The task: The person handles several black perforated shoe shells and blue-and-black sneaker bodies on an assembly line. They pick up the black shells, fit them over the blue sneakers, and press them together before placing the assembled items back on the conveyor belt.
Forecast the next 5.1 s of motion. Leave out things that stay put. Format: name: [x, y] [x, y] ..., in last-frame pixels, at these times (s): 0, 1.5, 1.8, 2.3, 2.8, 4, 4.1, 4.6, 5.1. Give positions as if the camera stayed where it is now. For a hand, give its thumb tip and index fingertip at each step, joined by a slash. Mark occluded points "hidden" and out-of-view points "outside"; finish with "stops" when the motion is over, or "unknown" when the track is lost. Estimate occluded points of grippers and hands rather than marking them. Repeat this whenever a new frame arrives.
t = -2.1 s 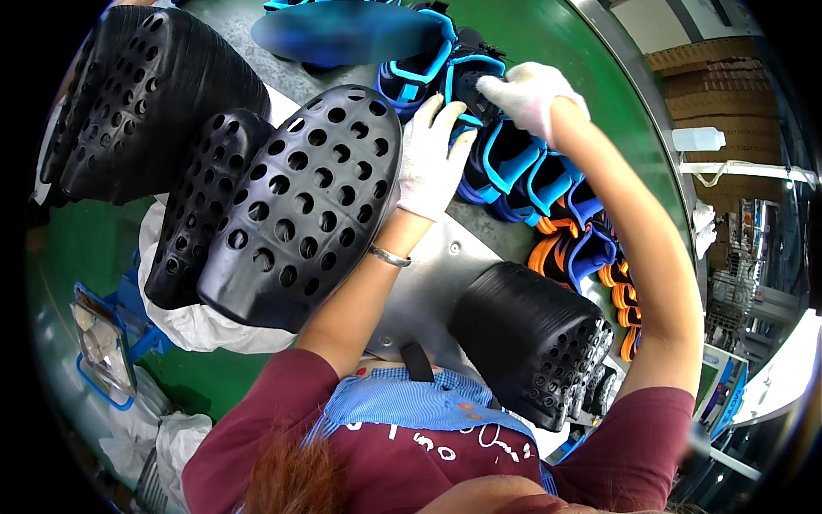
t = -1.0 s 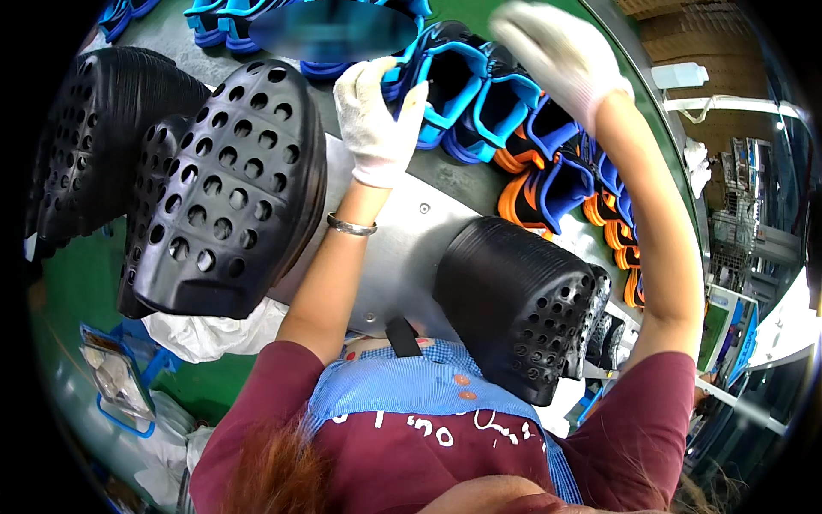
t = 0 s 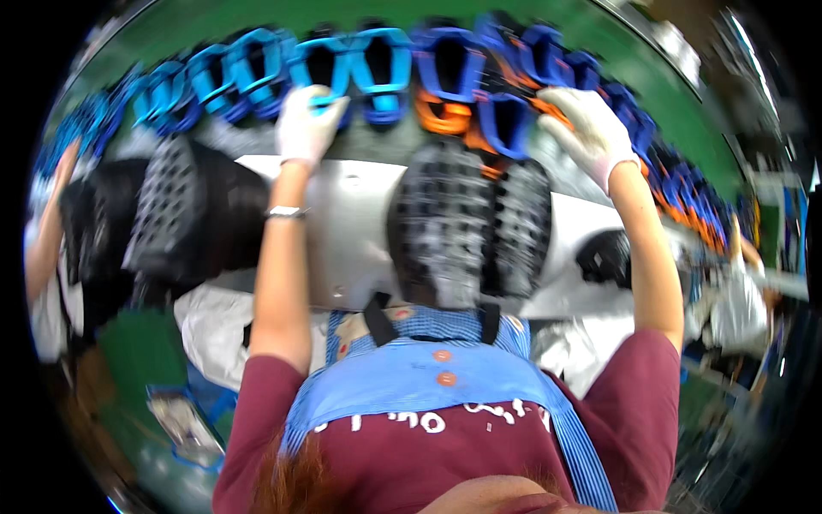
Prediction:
black sneaker with turquoise trim: [319, 71] [318, 58] [318, 58] [318, 58] [311, 68] [289, 64] [281, 67] [253, 76] [263, 69]
black perforated shoe shell: hidden [621, 148] [378, 107] [318, 77] [306, 60] hidden hidden hidden hidden
left hand: [342, 99]/[323, 95] [414, 40]/[449, 29] [352, 83]/[390, 67] [298, 66]/[308, 69] [336, 97]/[306, 84] [308, 96]/[284, 83] [290, 89]/[282, 86] [283, 92]/[268, 98] [279, 87]/[267, 70]
right hand: [548, 122]/[550, 98] [629, 222]/[664, 177] [442, 175]/[433, 74] [323, 93]/[364, 77] [303, 67]/[333, 59] [634, 127]/[635, 123] [665, 199]/[663, 200] [651, 282]/[660, 273] [646, 288]/[661, 275]

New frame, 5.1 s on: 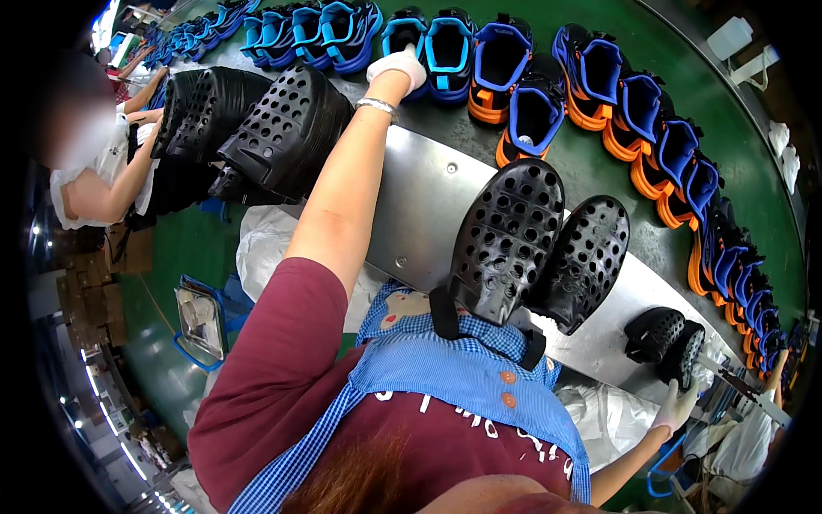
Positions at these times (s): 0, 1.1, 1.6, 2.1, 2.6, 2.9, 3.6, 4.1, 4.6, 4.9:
black sneaker with turquoise trim: [403, 45] [369, 42] stops
black sneaker with turquoise trim: [450, 54] [450, 54] [450, 54] [429, 34] [438, 36] [434, 41] [401, 38] stops
blue and black sneaker with orange heel: [498, 69] [498, 69] [498, 69] [498, 69] [498, 69] [498, 69] [498, 69] [507, 56] [535, 90] [526, 88]
blue and black sneaker with orange heel: [532, 118] [532, 118] [532, 118] [532, 118] [532, 118] [532, 118] [532, 118] [532, 118] [532, 118] [574, 118]
blue and black sneaker with orange heel: [588, 77] hidden hidden hidden hidden hidden [550, 47] [608, 99] [628, 112] [628, 112]
black perforated shoe shell: [582, 261] [494, 63] [407, 50] [396, 32] hidden hidden hidden hidden hidden hidden
left hand: [413, 67]/[406, 48] [471, 42]/[513, 35] [438, 51]/[456, 49] [444, 72]/[432, 55] [441, 72]/[428, 57] [438, 70]/[426, 55] [490, 91]/[470, 54] [536, 85]/[519, 89] [556, 164]/[559, 114] [574, 159]/[565, 132]
right hand: [675, 382]/[693, 375] [574, 135]/[592, 85] [470, 80]/[497, 67] [446, 24]/[489, 35] [444, 37]/[451, 38] [440, 28]/[445, 28] [565, 101]/[573, 80] [610, 133]/[623, 131] [677, 184]/[685, 167] [704, 341]/[708, 335]

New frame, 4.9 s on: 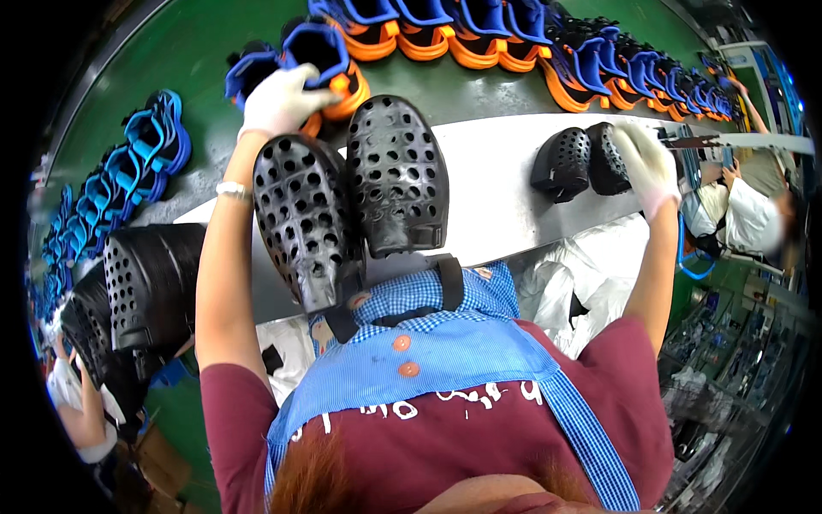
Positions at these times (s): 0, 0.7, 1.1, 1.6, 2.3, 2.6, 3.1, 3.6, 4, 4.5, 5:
blue and black sneaker with orange heel: [258, 84] [266, 88] [272, 93] [249, 125] [213, 125] [199, 126] [178, 127] [188, 124] [192, 118] [198, 108] [214, 110]
black perforated shoe shell: [303, 218] [303, 218] [303, 218] [309, 217] [203, 138] [226, 118] [255, 78] hidden hidden hidden hidden
left hand: [341, 97]/[321, 82] [267, 52]/[252, 35] [237, 57]/[242, 59] [227, 107]/[229, 99] [120, 161]/[135, 112] [163, 117]/[180, 106] [281, 119]/[267, 105] [280, 124]/[266, 107] [277, 122]/[263, 106] [283, 106]/[277, 116] [270, 115]/[256, 133]
right hand: [614, 137]/[615, 128] [587, 196]/[597, 173] [580, 179]/[591, 150] [382, 287]/[344, 229] [208, 202]/[231, 124] [227, 148]/[265, 96] [248, 78]/[288, 53] [254, 92]/[267, 82] [253, 78]/[263, 75] [228, 86]/[252, 77] [398, 149]/[396, 115]

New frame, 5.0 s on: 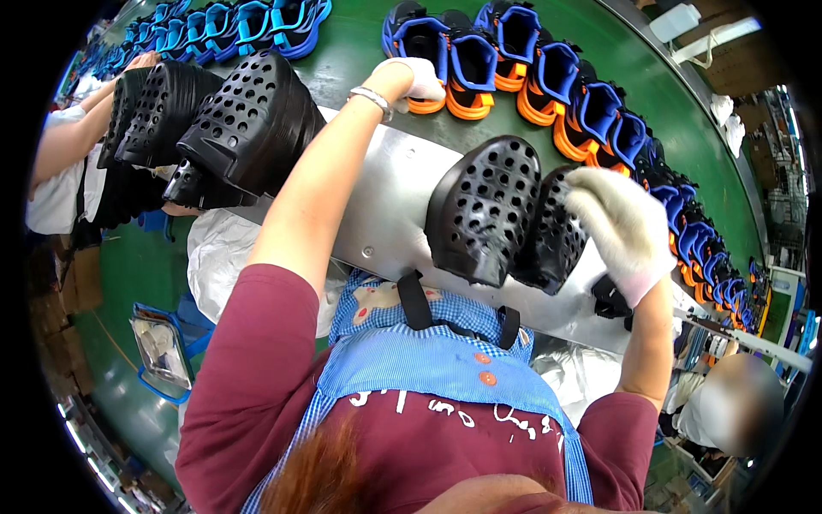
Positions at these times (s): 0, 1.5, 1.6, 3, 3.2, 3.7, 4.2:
blue and black sneaker with orange heel: [417, 54] [360, 41] stops
black perforated shoe shell: [556, 229] [528, 99] [491, 92] [616, 196] [633, 184] [499, 65] [440, 66]
left hand: [439, 93]/[416, 97] [490, 24]/[536, 44] [465, 30]/[519, 38] [604, 141]/[616, 109] [585, 124]/[594, 96] [480, 34]/[519, 41] [419, 52]/[440, 42]
right hand: [570, 198]/[576, 176] [574, 182]/[584, 101] [555, 184]/[547, 95] [602, 240]/[635, 223] [624, 224]/[653, 210] [536, 138]/[565, 112] [461, 96]/[496, 89]

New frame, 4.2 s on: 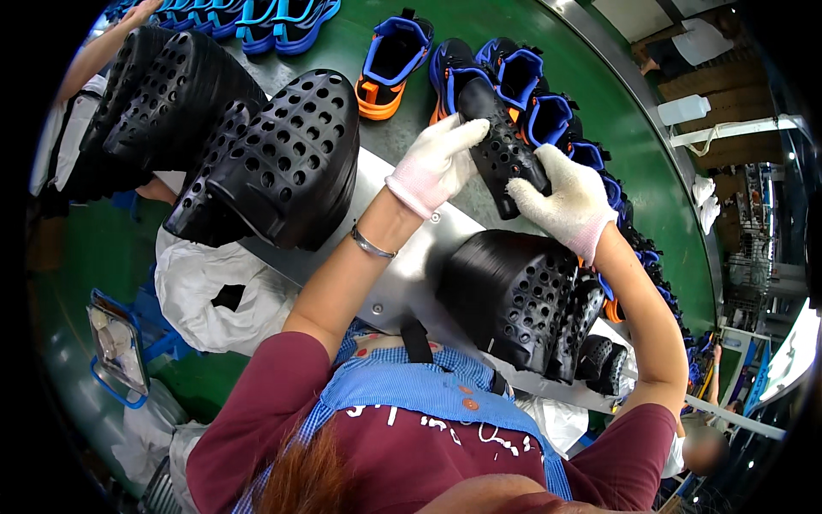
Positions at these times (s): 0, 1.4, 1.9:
blue and black sneaker with orange heel: [457, 80] [447, 84] [424, 74]
left hand: [477, 120]/[498, 113] [462, 129]/[451, 103] [417, 108]/[402, 77]
right hand: [513, 184]/[540, 179] [451, 74]/[459, 76] [501, 153]/[512, 152]

